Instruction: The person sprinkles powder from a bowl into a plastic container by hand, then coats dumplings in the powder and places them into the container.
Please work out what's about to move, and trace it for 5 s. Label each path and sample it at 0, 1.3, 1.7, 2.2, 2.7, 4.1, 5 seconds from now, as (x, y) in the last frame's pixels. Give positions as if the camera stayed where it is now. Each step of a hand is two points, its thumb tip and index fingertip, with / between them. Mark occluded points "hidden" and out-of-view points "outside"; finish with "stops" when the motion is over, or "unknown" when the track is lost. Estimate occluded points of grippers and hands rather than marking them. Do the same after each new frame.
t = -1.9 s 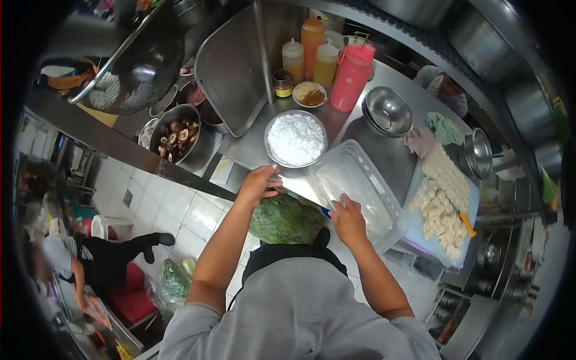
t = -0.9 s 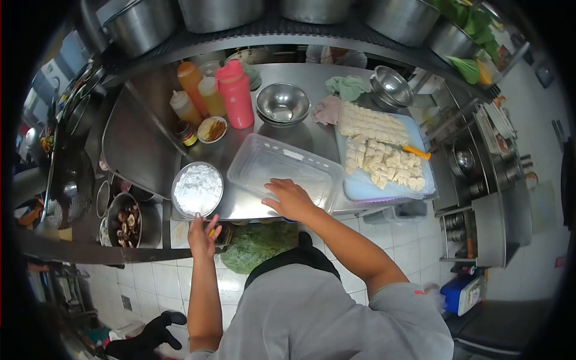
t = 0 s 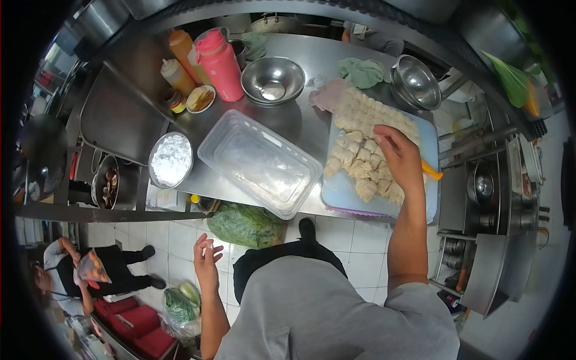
left hand: (209, 243)/(213, 240) (159, 272)/(161, 270) (158, 261)/(162, 260) (152, 254)/(157, 252) (159, 267)/(163, 265) (167, 268)/(167, 266) (166, 263)/(167, 261)
right hand: (380, 137)/(380, 127) (176, 158)/(170, 151) (186, 139)/(191, 124) (246, 164)/(247, 150) (270, 147)/(266, 139) (166, 177)/(153, 159) (194, 133)/(192, 125)

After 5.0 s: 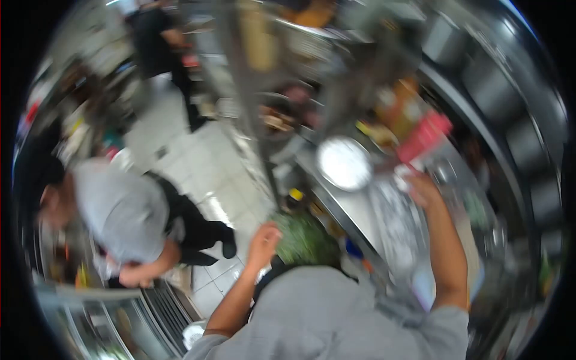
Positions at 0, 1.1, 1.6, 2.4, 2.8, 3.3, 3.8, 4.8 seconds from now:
left hand: (277, 233)/(277, 232) (290, 231)/(293, 232) (299, 224)/(302, 225) (277, 229)/(280, 228) (266, 234)/(270, 234) (278, 223)/(281, 224) (279, 227)/(281, 227) (272, 227)/(275, 226)
right hand: (403, 175)/(399, 165) (409, 201)/(407, 200) (421, 247)/(419, 246) (358, 178)/(357, 167) (356, 167)/(360, 158) (398, 228)/(397, 221) (395, 216)/(393, 209) (396, 190)/(397, 179)

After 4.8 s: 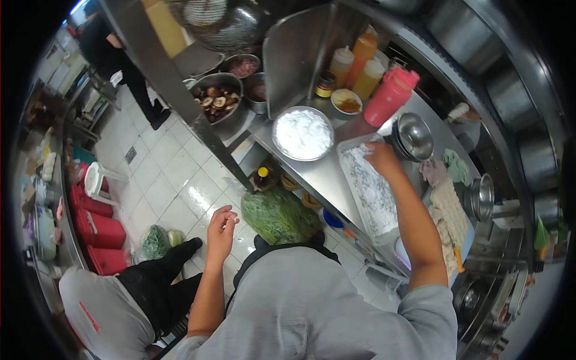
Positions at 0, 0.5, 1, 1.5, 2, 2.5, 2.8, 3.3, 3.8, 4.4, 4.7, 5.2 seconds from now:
left hand: (232, 216)/(235, 214) (225, 223)/(225, 220) (226, 218)/(227, 216) (244, 206)/(248, 205) (248, 211)/(252, 210) (251, 206)/(254, 206) (255, 206)/(258, 206) (243, 205)/(247, 204) (243, 209)/(247, 209) (297, 211)/(302, 214) (322, 221)/(325, 225) (373, 239)/(373, 245)
right hand: (363, 155)/(364, 143) (293, 148)/(292, 133) (338, 124)/(332, 109) (383, 186)/(381, 177) (386, 178)/(382, 175) (393, 197)/(391, 191) (389, 200)/(388, 195) (357, 190)/(358, 174) (357, 193)/(357, 180) (383, 235)/(376, 229) (390, 224)/(390, 217) (376, 231)/(373, 225)

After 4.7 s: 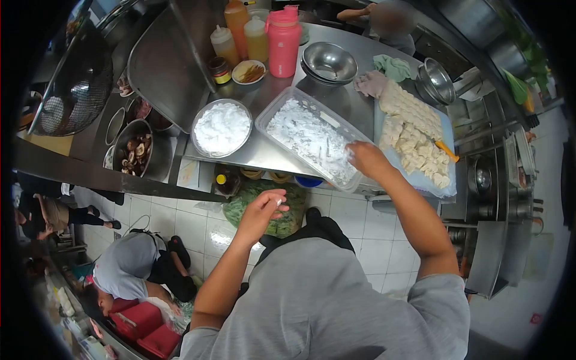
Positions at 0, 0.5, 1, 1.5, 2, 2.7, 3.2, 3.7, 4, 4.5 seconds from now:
pale dumpling: hidden hidden hidden hidden (395, 158) (326, 133) (297, 144) (207, 133) (228, 128) (228, 128)
pale dumpling: hidden hidden hidden hidden (432, 150) (432, 145) (420, 148) (423, 136) (303, 104) (250, 107)
left hand: (277, 195)/(284, 197) (343, 181)/(346, 186) (343, 179)/(347, 182) (407, 148)/(407, 134) (409, 157)/(414, 150) (352, 133)/(351, 124) (315, 143)/(308, 128) (208, 135)/(201, 123) (190, 142)/(184, 135) (215, 141)/(215, 141)
right hand: (351, 157)/(348, 150) (343, 171)/(338, 168) (345, 145)/(343, 132) (419, 142)/(420, 129) (430, 163)/(431, 143) (431, 151)/(431, 136) (415, 154)/(418, 140) (419, 137)/(423, 129) (291, 110)/(296, 94) (258, 105)/(256, 93)

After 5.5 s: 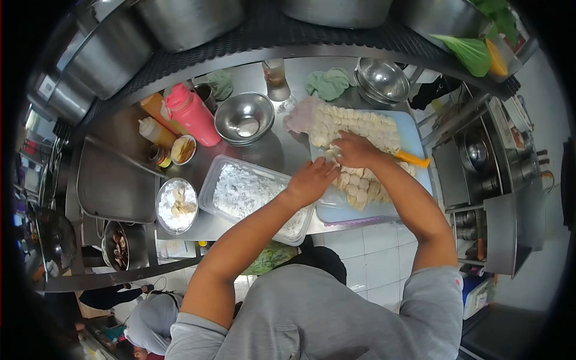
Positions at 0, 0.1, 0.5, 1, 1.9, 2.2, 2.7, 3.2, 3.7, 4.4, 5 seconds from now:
handful of pale dumplings: (332, 157) (333, 159) (330, 166) (328, 171) (327, 181) (329, 181) (336, 185) (346, 181) (363, 176) stops
left hand: (326, 179)/(335, 170) (320, 174)/(329, 164) (322, 162)/(317, 158) (322, 157)/(318, 156) (313, 161)/(314, 162) (317, 158)/(319, 161) (323, 160)/(325, 161) (325, 167)/(325, 162) (341, 171)/(340, 160) (346, 185)/(343, 167) (330, 171)/(332, 170)
right hand: (341, 158)/(334, 139) (340, 159)/(334, 139) (333, 171)/(331, 152) (328, 170)/(333, 153) (330, 181)/(329, 162) (330, 183)/(328, 163) (337, 186)/(338, 167) (351, 167)/(345, 160) (367, 164)/(361, 157) (370, 161)/(363, 152) (376, 166)/(370, 161)

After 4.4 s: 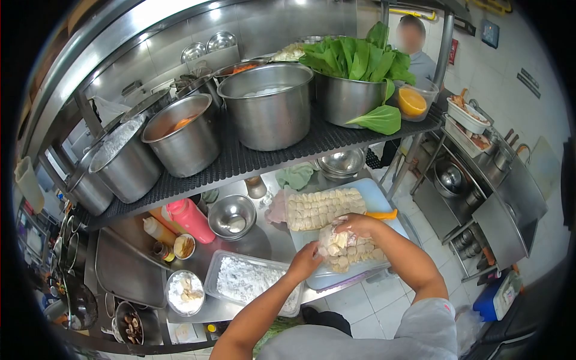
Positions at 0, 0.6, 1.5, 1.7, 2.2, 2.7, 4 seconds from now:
handful of pale dumplings: (336, 241) (338, 243) (299, 245) (262, 263) (193, 299) (180, 296) (189, 297)
left hand: (323, 255)/(318, 241) (308, 248)/(310, 247) (286, 245)/(290, 239) (253, 262)/(259, 256) (185, 301)/(191, 298) (164, 294)/(166, 290) (171, 308)/(174, 305)
right hand: (336, 231)/(330, 225) (342, 234)/(338, 230) (303, 248)/(295, 236) (263, 265)/(256, 252) (185, 289)/(184, 287) (189, 305)/(172, 282) (186, 290)/(170, 275)

